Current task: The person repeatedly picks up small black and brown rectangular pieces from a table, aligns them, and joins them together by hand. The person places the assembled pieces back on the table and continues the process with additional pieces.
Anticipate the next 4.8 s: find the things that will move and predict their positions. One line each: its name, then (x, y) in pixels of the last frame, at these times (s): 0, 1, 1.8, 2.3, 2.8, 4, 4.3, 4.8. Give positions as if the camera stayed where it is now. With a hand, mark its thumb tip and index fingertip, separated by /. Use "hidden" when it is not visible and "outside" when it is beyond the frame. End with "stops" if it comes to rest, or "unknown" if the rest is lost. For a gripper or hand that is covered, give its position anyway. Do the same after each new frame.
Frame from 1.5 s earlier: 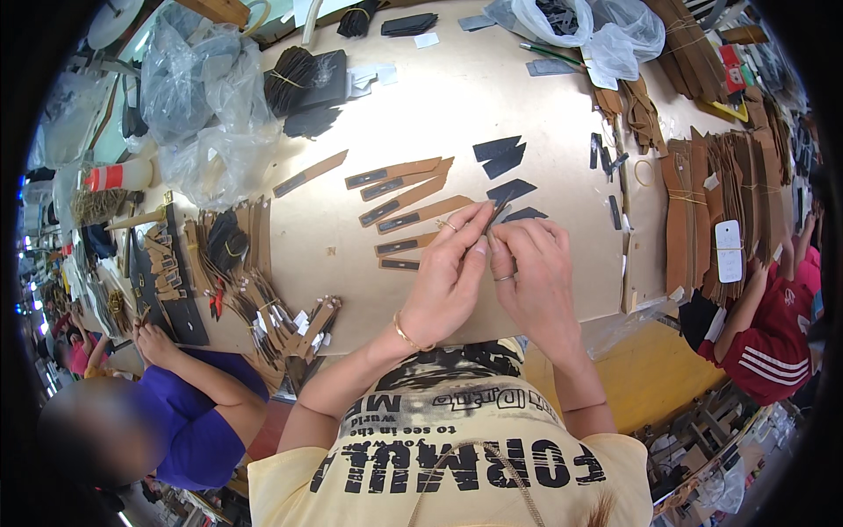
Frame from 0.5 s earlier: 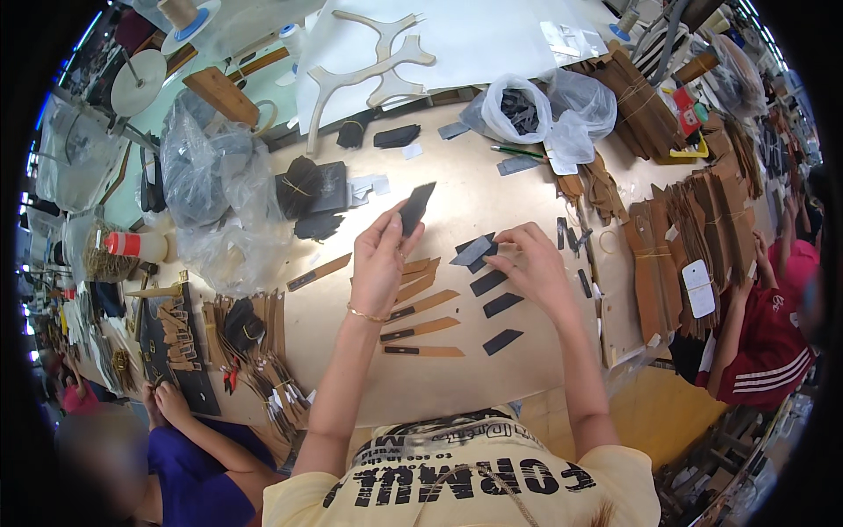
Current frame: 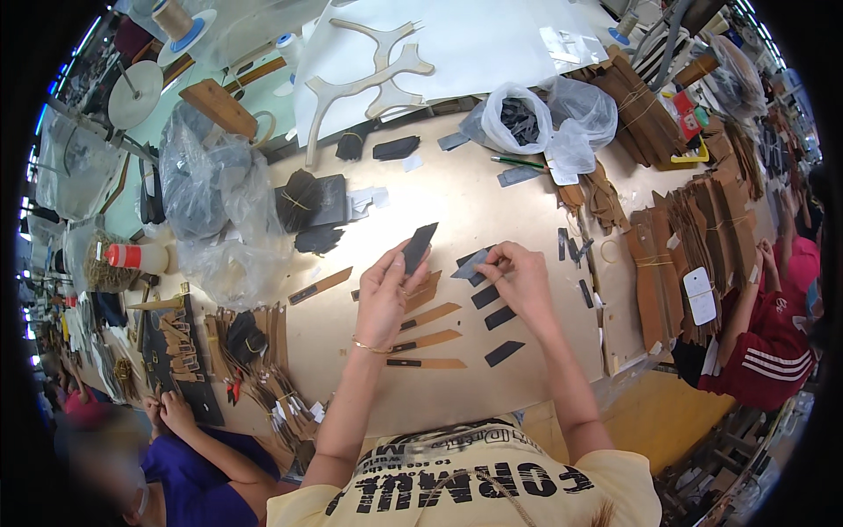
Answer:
grey angled piece: (470, 265) (512, 194) stops
black angled piece: (418, 246) (422, 244) (455, 291) (396, 283) (480, 321) (433, 317) (466, 329) (459, 257)
black angled piece: hidden hidden (491, 288) (506, 331) (508, 338) stops
left hand: (401, 253)/(414, 240) (405, 258)/(418, 233) (447, 288)/(445, 248) (387, 294)/(377, 258) (472, 325)/(466, 287) (427, 321)/(433, 301) (448, 326)/(462, 304) (448, 261)/(447, 246)
right hand: (475, 274)/(490, 263) (526, 186)/(536, 173) (511, 290)/(516, 281) (518, 321)/(518, 316) (517, 326)/(529, 301) (513, 375)/(518, 358) (501, 345)/(511, 315) (475, 245)/(473, 239)

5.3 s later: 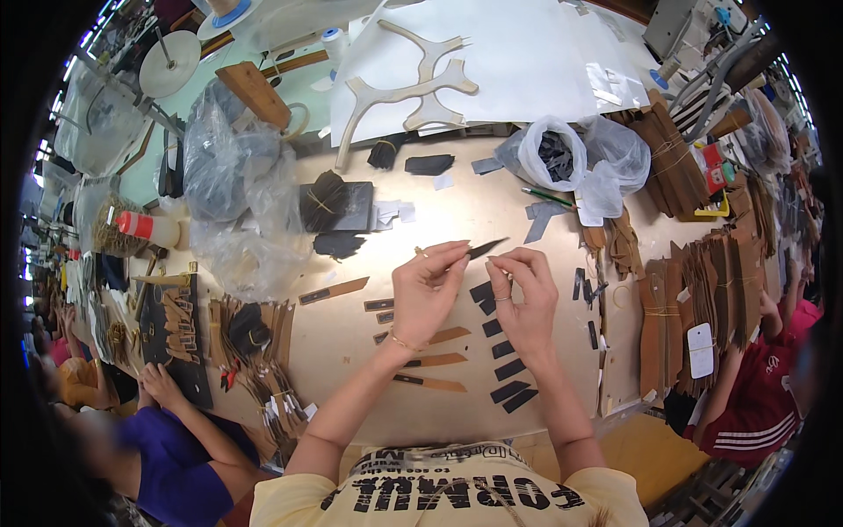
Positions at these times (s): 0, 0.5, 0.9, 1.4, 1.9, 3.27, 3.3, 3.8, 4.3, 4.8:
black angled piece: (485, 248) (487, 245) (484, 251) (469, 231) stops
left hand: (464, 261)/(467, 245) (474, 271)/(482, 255) (465, 255)/(465, 246) (449, 227)/(440, 220) (357, 311)/(355, 295) (375, 329)/(374, 314) (379, 324)/(378, 308) (437, 311)/(457, 287) (457, 295)/(483, 267) (425, 386)/(429, 375)
right hand: (494, 267)/(499, 256) (493, 275)/(493, 265) (506, 272)/(507, 264) (482, 258)/(492, 254) (423, 169)/(420, 146) (507, 181)/(499, 154) (510, 182)/(503, 157) (491, 242)/(499, 235) (513, 287)/(526, 275) (548, 352)/(552, 343)

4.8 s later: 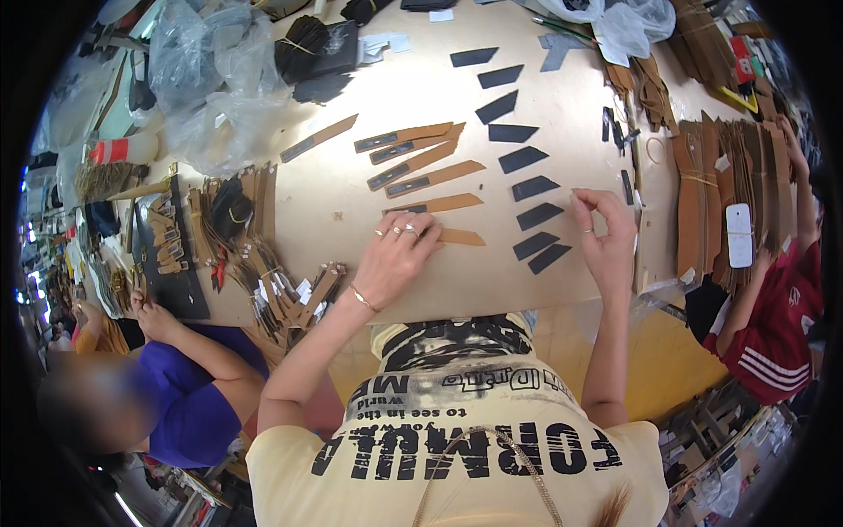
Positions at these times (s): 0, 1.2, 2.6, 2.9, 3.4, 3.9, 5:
brown leather strip: (445, 236) (514, 181) (500, 141) (501, 140) (507, 140) (504, 140) (513, 138)
left hand: (434, 246)/(438, 230) (489, 192)/(490, 183) (476, 146)/(473, 141) (475, 146)/(473, 140) (479, 165)/(487, 145) (480, 159)/(486, 145) (413, 60)/(403, 54)
right hand: (579, 200)/(582, 191) (538, 180)/(542, 169) (526, 146)/(550, 133) (527, 147)/(552, 133) (545, 144)/(565, 130) (540, 162)/(534, 138) (519, 136)/(517, 123)

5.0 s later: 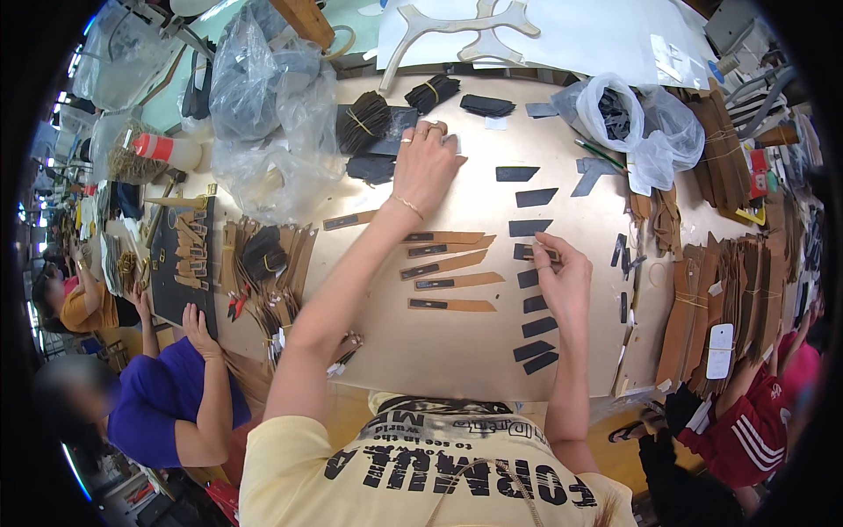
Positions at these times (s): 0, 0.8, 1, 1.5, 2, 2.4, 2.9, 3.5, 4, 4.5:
brown leather strip: (533, 252) (538, 253) (537, 254) (528, 244) (515, 247) (503, 244) (528, 247) (344, 348) (332, 354) hidden
brown leather strip: (444, 237) (444, 237) (444, 237) (444, 237) (444, 237) (444, 237) (444, 237) (444, 237) (442, 232) (518, 262)
small white label: hidden (517, 240) (517, 243) (518, 249) (518, 242) (526, 244) (535, 247) hidden hidden hidden
left hand: (461, 159)/(453, 150) (512, 258)/(512, 255) (516, 269)/(517, 256) (501, 279)/(506, 254) (503, 279)/(516, 255) (461, 295)/(476, 274) (428, 355)/(433, 341) (329, 282)/(329, 264) (414, 238)/(423, 227) (498, 257)/(506, 254)
right hand: (540, 249)/(540, 236) (540, 248)/(549, 229) (540, 247)/(551, 231) (534, 247)/(550, 228) (535, 263)/(534, 239) (530, 261)/(527, 247) (561, 247)/(569, 244) (360, 328)/(362, 318) (582, 278)/(589, 268) (564, 264)/(562, 234)

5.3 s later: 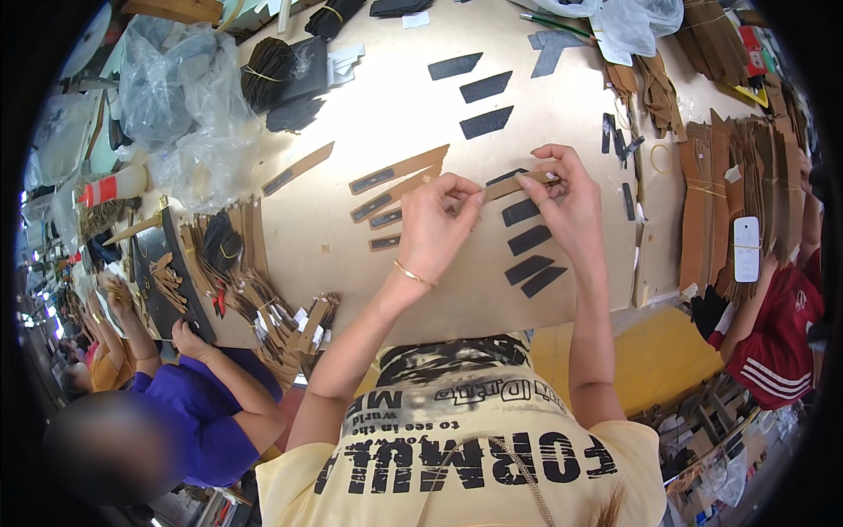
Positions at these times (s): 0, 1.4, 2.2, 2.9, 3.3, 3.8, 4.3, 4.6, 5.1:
brown leather strip: (502, 188) (507, 186) (507, 184) (509, 183) (516, 179) (518, 176) (520, 175) (517, 175) (514, 169)
left hand: (478, 195)/(475, 196) (478, 217)/(483, 190) (479, 216)/(484, 190) (478, 205)/(487, 182) (493, 196)/(500, 168) (495, 204)/(492, 196) (477, 189)/(462, 199) (402, 58)/(398, 50) (412, 25)/(408, 25)
right hand: (525, 178)/(537, 157) (528, 175)/(551, 147) (534, 172)/(560, 155) (512, 214)/(505, 183) (510, 185)/(514, 174) (518, 182)/(518, 172) (520, 183)/(519, 170) (518, 181)/(517, 170) (516, 175)/(514, 169)

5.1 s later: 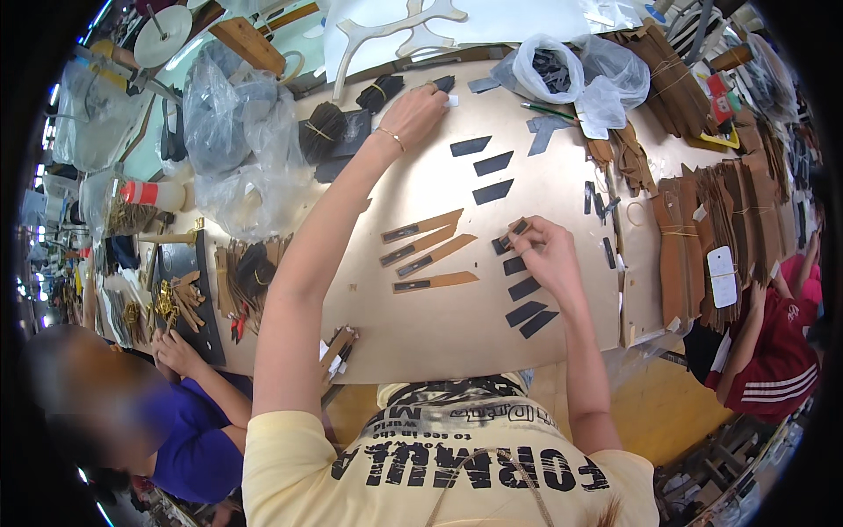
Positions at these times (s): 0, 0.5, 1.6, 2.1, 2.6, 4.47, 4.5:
brown leather strip: (514, 231) (515, 229) (505, 241) (500, 244) (508, 241) (431, 311) (408, 327)
small white label: (452, 100) (486, 167) (494, 238) (493, 236) hidden (429, 320) (405, 336)
left hand: (437, 109)/(434, 109) (469, 179)/(481, 173) (473, 261)/(481, 251) (473, 259)/(483, 246) (497, 250)/(498, 234) (284, 316)/(265, 295) (262, 321)/(244, 303)
right hand: (516, 236)/(514, 232) (516, 236)/(514, 231) (520, 269)/(505, 248) (516, 262)/(505, 241) (503, 248)/(510, 238) (473, 294)/(477, 283) (447, 308)/(451, 298)

